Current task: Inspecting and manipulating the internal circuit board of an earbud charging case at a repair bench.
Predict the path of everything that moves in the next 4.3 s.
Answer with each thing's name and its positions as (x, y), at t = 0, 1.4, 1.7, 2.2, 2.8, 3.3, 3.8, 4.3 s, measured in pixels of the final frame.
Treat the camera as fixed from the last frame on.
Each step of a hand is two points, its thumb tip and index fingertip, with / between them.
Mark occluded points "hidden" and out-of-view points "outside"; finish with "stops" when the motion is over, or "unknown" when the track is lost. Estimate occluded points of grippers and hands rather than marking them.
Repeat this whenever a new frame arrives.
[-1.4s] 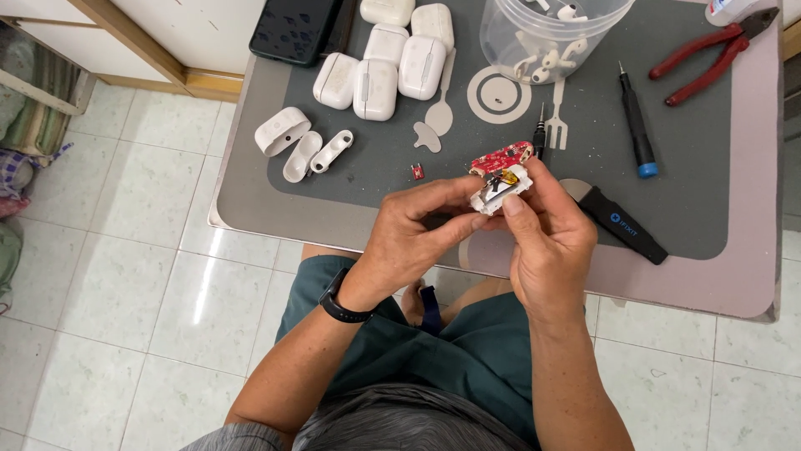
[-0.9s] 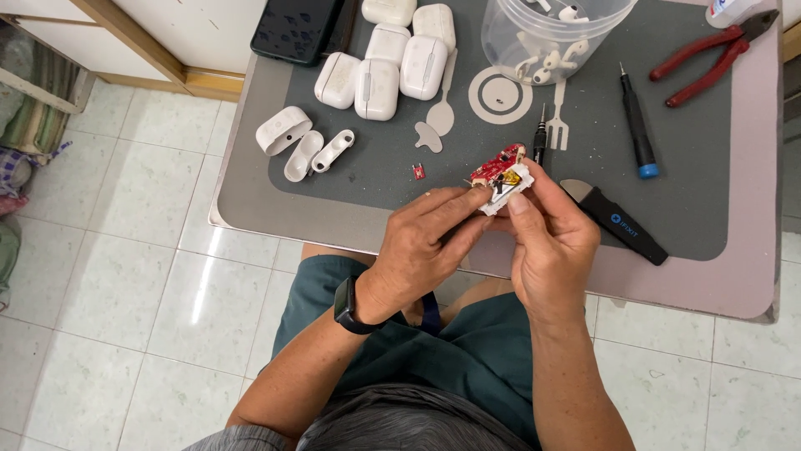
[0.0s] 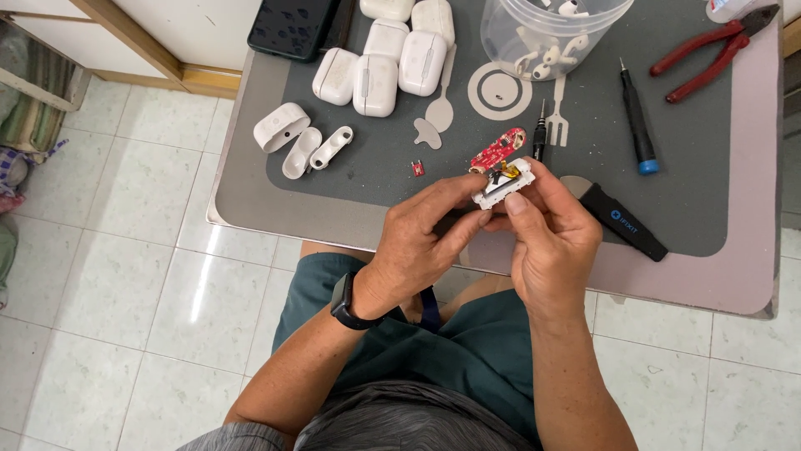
left hand: (490, 214)/(491, 178) (483, 208)/(478, 191) (481, 201)/(480, 188) (479, 186)/(483, 167) (485, 174)/(482, 163) (469, 176)/(483, 174) (465, 188)/(478, 181) (477, 210)/(491, 201)
right hand: (512, 199)/(528, 160) (495, 208)/(517, 171) (494, 203)/(516, 164) (502, 202)/(516, 165) (508, 199)/(523, 156) (519, 196)/(530, 155) (515, 201)/(527, 156) (512, 207)/(522, 160)

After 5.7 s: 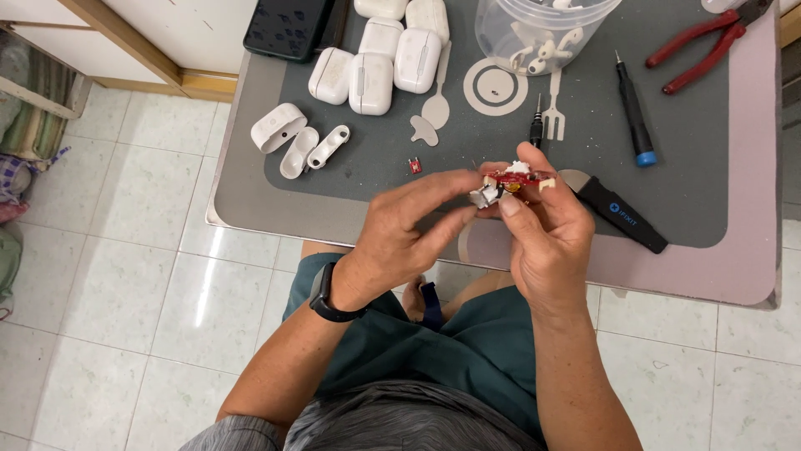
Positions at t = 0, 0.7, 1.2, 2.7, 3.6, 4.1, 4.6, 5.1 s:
earbud case inner assembly (white frame with red circuit board): (508, 184) (506, 182) (498, 180) (491, 185) (497, 183) (507, 181) (512, 182) (511, 186)
left hand: (477, 207)/(485, 181) (484, 208)/(484, 187) (468, 192)/(474, 182) (473, 197)/(480, 171) (472, 204)/(491, 190) (488, 213)/(495, 191) (494, 211)/(495, 187) (495, 189)/(502, 175)
right hand: (504, 202)/(523, 148) (496, 203)/(517, 158) (506, 197)/(509, 170) (510, 186)/(504, 176) (515, 188)/(513, 172) (514, 185)/(512, 164) (502, 197)/(523, 157) (490, 201)/(518, 160)

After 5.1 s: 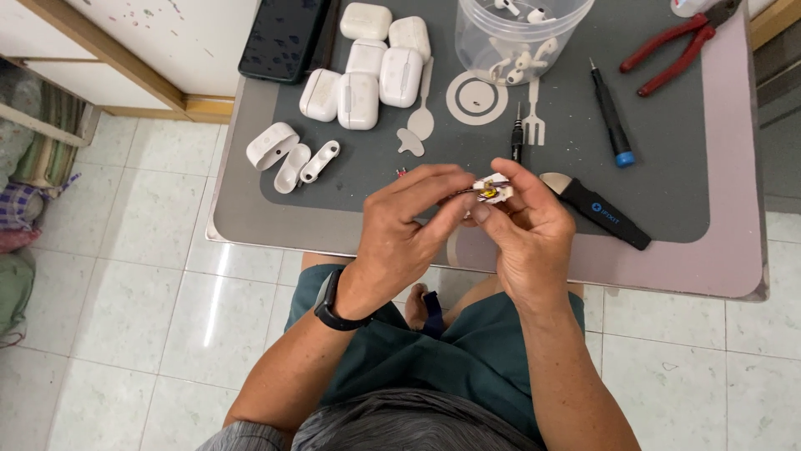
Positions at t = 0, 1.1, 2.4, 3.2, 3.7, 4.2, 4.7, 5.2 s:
earbud case inner assembly (white frame with red circuit board): (489, 190) (490, 200) (480, 202) (486, 197) (474, 202) (486, 203) (488, 192) (487, 189)
left hand: (471, 194)/(476, 180) (468, 208)/(471, 199) (480, 221)/(463, 190) (465, 227)/(472, 184) (462, 217)/(471, 186) (473, 221)/(485, 194) (475, 200)/(486, 179) (476, 206)/(491, 177)

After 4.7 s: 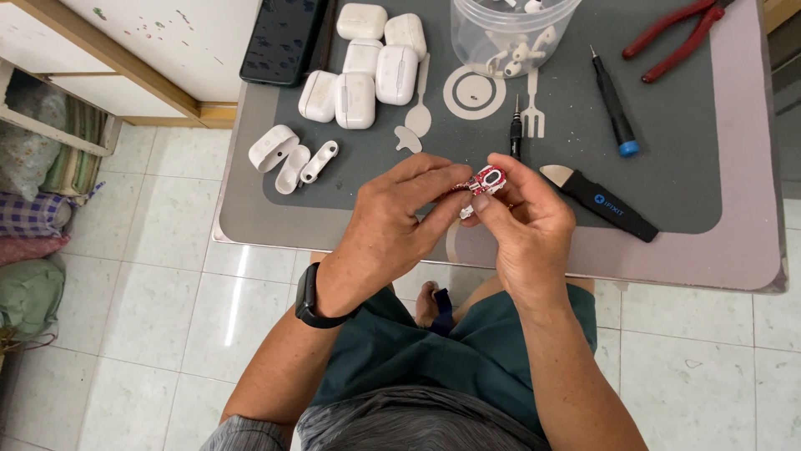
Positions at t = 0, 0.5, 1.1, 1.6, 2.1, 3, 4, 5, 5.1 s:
left hand: (466, 194)/(476, 173) (468, 201)/(481, 170) (469, 210)/(477, 182) (451, 204)/(467, 188) (437, 186)/(455, 180) (471, 200)/(469, 174) (487, 181)/(488, 156) (445, 143)/(456, 127) (442, 148)/(454, 131)
right hand: (477, 198)/(496, 160) (479, 194)/(499, 158) (476, 200)/(504, 150) (468, 204)/(485, 159) (503, 199)/(485, 168) (469, 201)/(491, 157) (466, 196)/(489, 157) (481, 196)/(500, 157) (485, 194)/(503, 157)

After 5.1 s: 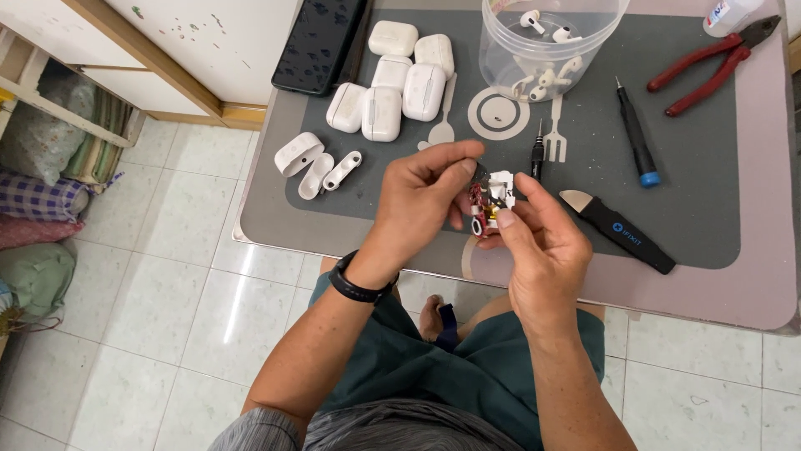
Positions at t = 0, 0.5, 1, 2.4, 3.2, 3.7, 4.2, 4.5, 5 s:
left hand: (467, 167)/(479, 151) (480, 202)/(473, 139) (493, 203)/(470, 153) (487, 189)/(474, 157) (482, 184)/(471, 156) (492, 205)/(484, 150) stops
right hand: (505, 214)/(525, 180) (506, 208)/(522, 176) (520, 211)/(518, 175) (508, 215)/(507, 183) (502, 213)/(509, 177) stops

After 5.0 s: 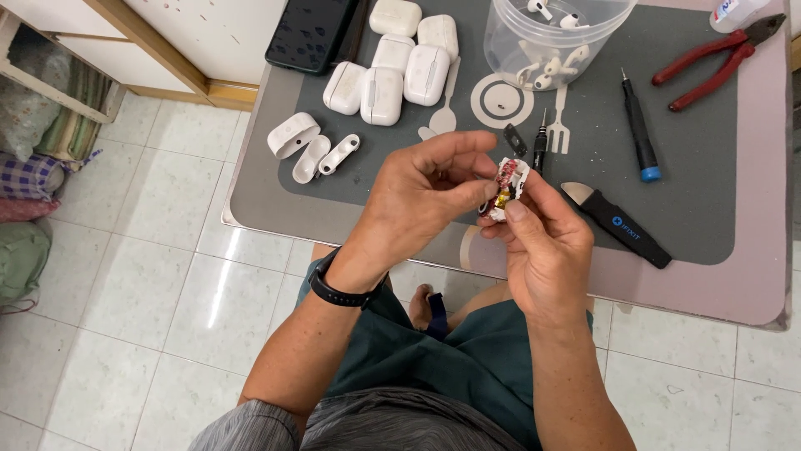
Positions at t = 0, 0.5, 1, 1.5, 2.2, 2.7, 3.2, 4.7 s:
earbud case inner assembly (white frame with red circuit board): (506, 188) (503, 187) (505, 188) (499, 189) (498, 182) (479, 190) (469, 218) (460, 214)
left hand: (499, 189)/(495, 144) (508, 196)/(502, 158) (496, 196)/(491, 175) (491, 211)/(496, 179) (484, 193)/(491, 171) (471, 201)/(487, 170) (452, 227)/(472, 204) (452, 217)/(464, 206)
right hand: (511, 206)/(520, 168) (509, 206)/(524, 164) (510, 209)/(527, 169) (519, 208)/(520, 175) (535, 185)/(498, 174) (477, 204)/(484, 176) (467, 228)/(482, 199) (469, 224)/(462, 200)

